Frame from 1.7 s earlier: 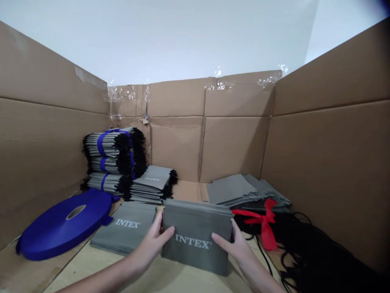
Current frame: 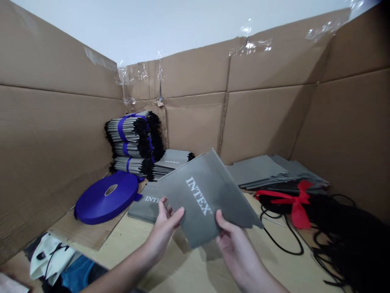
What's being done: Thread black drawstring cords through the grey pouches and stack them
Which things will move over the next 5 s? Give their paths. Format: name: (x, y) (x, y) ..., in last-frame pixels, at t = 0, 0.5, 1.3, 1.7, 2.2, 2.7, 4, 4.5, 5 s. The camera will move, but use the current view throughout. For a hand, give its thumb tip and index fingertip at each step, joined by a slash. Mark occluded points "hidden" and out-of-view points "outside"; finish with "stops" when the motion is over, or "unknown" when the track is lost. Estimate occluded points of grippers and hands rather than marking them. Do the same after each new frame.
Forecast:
bunch of grey INTEX pouches: (201, 197) (166, 189) (159, 171) (170, 179) (167, 199) (169, 195) (171, 205) (165, 209) (174, 211)
left hand: (183, 208)/(176, 195) (150, 195)/(147, 189) (144, 174)/(142, 170) (146, 188)/(154, 183) (149, 213)/(162, 205) (154, 207)/(162, 204) (165, 182)/(168, 178) (171, 189)/(176, 187) (175, 191)/(180, 187)
right hand: (218, 206)/(217, 198) (182, 204)/(182, 194) (176, 227)/(170, 221) (179, 227)/(174, 223) (179, 226)/(175, 225) (182, 222)/(175, 218) (191, 227)/(182, 224) (188, 232)/(185, 228) unknown

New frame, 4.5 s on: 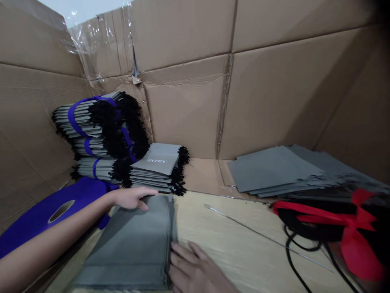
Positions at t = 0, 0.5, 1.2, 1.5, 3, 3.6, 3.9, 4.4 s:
bunch of grey INTEX pouches: (135, 243) (151, 241) (147, 240) (146, 242) (148, 251) (144, 251) stops
left hand: (148, 206)/(157, 201) (155, 208)/(164, 199) (161, 206)/(167, 193) (157, 216)/(164, 196) (147, 213)/(163, 206) (151, 214)/(161, 207) (148, 219)/(161, 212) (152, 220)/(162, 215)

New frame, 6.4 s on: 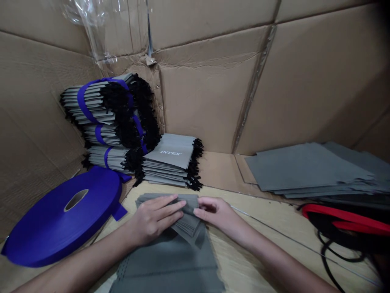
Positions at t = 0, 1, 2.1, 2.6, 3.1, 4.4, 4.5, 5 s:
bunch of grey INTEX pouches: (167, 254) (165, 258) (166, 258) (165, 259) (166, 257) (160, 235) (158, 234) (159, 204)
left hand: (174, 219)/(183, 214) (172, 222)/(184, 214) (172, 219)/(184, 209) (171, 220)/(184, 211) (174, 221)/(188, 209) (193, 210)/(198, 194) (192, 210)/(196, 193) (276, 192)/(279, 176)
right hand: (191, 208)/(193, 215) (187, 221)/(183, 209) (185, 220)/(182, 203) (190, 208)/(183, 207) (183, 229)/(185, 198) outside/(159, 251) outside/(156, 253) (322, 199)/(302, 182)

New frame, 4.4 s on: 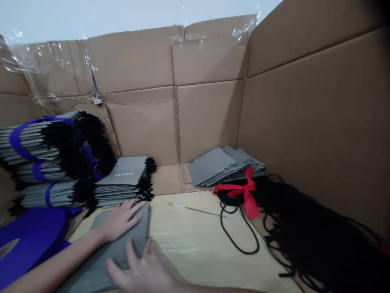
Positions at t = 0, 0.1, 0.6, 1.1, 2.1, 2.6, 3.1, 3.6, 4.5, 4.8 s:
bunch of grey INTEX pouches: (113, 251) (111, 249) (119, 200) stops
bunch of grey INTEX pouches: (213, 165) (213, 165) (213, 165) (210, 165) (211, 166) (207, 166) (205, 167) stops
left hand: (141, 215)/(147, 201) (140, 214)/(146, 200) (195, 183)/(197, 172) (197, 178)/(198, 165) (201, 183)/(209, 177) (195, 177)/(201, 166) (199, 179)/(205, 176) (202, 181)/(207, 177) (202, 180)/(202, 179) (202, 181)/(206, 181)
right hand: outside/(109, 261) outside/(104, 260) (215, 180)/(206, 172) (216, 174)/(213, 170) (219, 175)/(215, 175) (214, 179)/(210, 175) unknown

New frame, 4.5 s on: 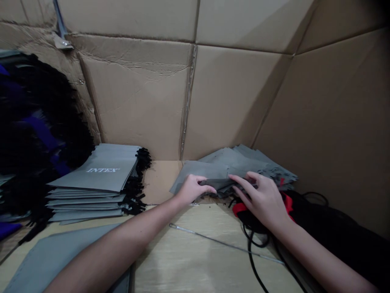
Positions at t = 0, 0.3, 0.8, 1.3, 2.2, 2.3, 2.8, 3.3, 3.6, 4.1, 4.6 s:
left hand: (217, 190)/(216, 187) (218, 192)/(222, 192) (211, 182)/(215, 173) (209, 193)/(227, 188) (213, 187)/(219, 184) (208, 180)/(213, 179) (214, 194)/(220, 188) (209, 188)/(217, 185) (212, 191)/(217, 187) (207, 183)/(211, 182) (205, 178)/(206, 177)
right hand: (236, 185)/(233, 176) (239, 184)/(240, 186) (244, 185)/(242, 179) (241, 189)/(228, 184) (233, 187)/(230, 183) (232, 189)/(226, 184) (231, 189)/(228, 187) (231, 191)/(223, 192) (232, 190)/(226, 190) (231, 190)/(223, 189) (233, 191)/(222, 186)

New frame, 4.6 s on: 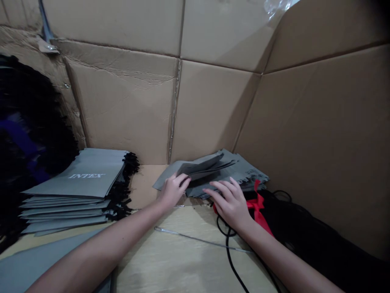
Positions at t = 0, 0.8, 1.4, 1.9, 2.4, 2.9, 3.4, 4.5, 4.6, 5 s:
bunch of grey INTEX pouches: (198, 170) (209, 169) (229, 150) (185, 223) (198, 271) (175, 286) (184, 276) outside outside outside
left hand: (189, 180)/(191, 180) (192, 177)/(196, 177) (198, 147)/(167, 126) (130, 231)/(131, 207) (155, 267)/(127, 209) (139, 289)/(132, 250) outside/(146, 290) outside outside outside
right hand: (214, 192)/(205, 187) (228, 176)/(240, 163) (259, 167)/(238, 154) (221, 215)/(210, 174) (215, 222)/(207, 187) (205, 237)/(196, 202) (252, 237)/(235, 237) outside outside outside

